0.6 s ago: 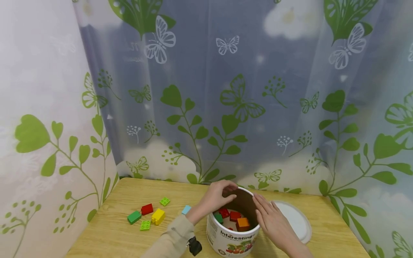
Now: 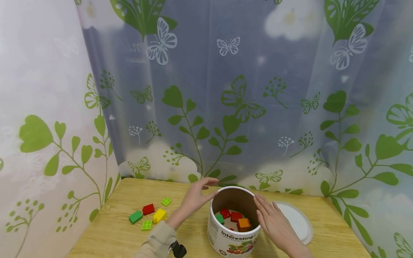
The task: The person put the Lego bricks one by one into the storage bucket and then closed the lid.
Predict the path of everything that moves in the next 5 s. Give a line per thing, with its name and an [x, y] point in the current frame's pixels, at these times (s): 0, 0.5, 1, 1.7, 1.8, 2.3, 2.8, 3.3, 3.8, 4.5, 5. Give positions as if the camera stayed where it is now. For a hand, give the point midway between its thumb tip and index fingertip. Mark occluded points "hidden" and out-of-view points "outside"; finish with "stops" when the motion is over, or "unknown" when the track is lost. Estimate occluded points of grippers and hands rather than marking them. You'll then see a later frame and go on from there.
light blue Lego brick: [188, 210] [188, 210] [188, 210] [189, 209] [190, 207] [194, 196] [205, 189] [225, 193] [237, 200] [236, 207] hidden
left hand: [218, 184] [202, 189] [194, 202] [193, 204] [194, 203] [198, 193] [209, 186] [226, 190] [237, 197] [238, 201] [234, 194]

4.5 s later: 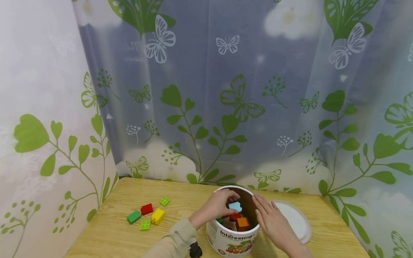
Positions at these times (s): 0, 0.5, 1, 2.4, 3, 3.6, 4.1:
yellow Lego brick: [158, 216] [158, 216] [158, 216] [158, 214] [165, 206] [182, 197] [200, 190]
left hand: [237, 201] [233, 194] [208, 185] [164, 209] [170, 202] [186, 194] [204, 188]

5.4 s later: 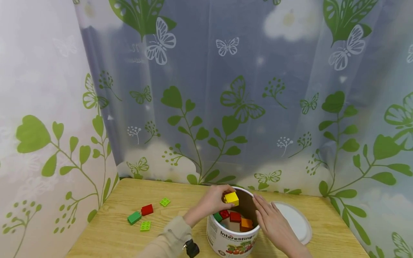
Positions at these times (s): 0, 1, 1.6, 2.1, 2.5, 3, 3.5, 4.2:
yellow Lego brick: [231, 198] [234, 209] [228, 219] stops
left hand: [233, 195] [236, 203] [236, 195] [230, 191] [217, 188] [193, 189] [171, 199] [155, 217]

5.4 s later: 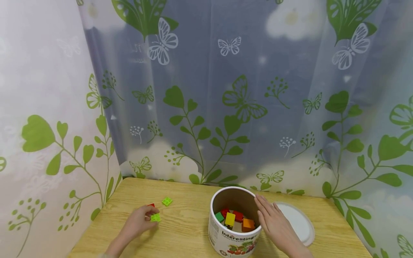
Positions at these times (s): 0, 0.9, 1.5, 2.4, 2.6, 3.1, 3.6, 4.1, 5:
flat lime green Lego plate: [156, 217] [174, 202] [197, 197] [229, 198] [233, 200] [238, 207] [238, 213] hidden hidden
left hand: [162, 214] [179, 199] [201, 194] [231, 197] [235, 199] [239, 204] [240, 204] [239, 198] [208, 185]

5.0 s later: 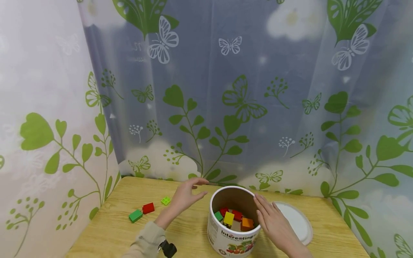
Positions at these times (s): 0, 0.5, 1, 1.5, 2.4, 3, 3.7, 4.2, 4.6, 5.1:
green Lego brick: [136, 216] [136, 216] [136, 216] [136, 216] [136, 215] [147, 207] [168, 202] [189, 197] [206, 194] [226, 196]
left hand: [208, 184] [182, 187] [157, 195] [145, 207] [143, 209] [154, 202] [173, 198] [193, 195] [210, 191] [228, 194]

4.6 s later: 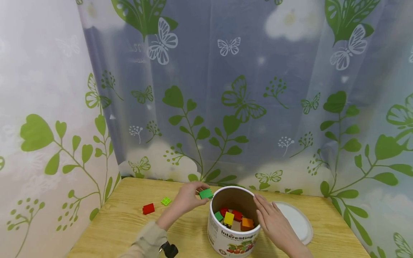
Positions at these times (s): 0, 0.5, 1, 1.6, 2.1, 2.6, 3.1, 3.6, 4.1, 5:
green Lego brick: [206, 194] [226, 196] [239, 205] [238, 213] [241, 230] stops
left hand: [210, 191] [228, 194] [240, 201] [240, 205] [238, 196] [219, 188] [192, 185] [169, 189] [158, 199] [157, 202]

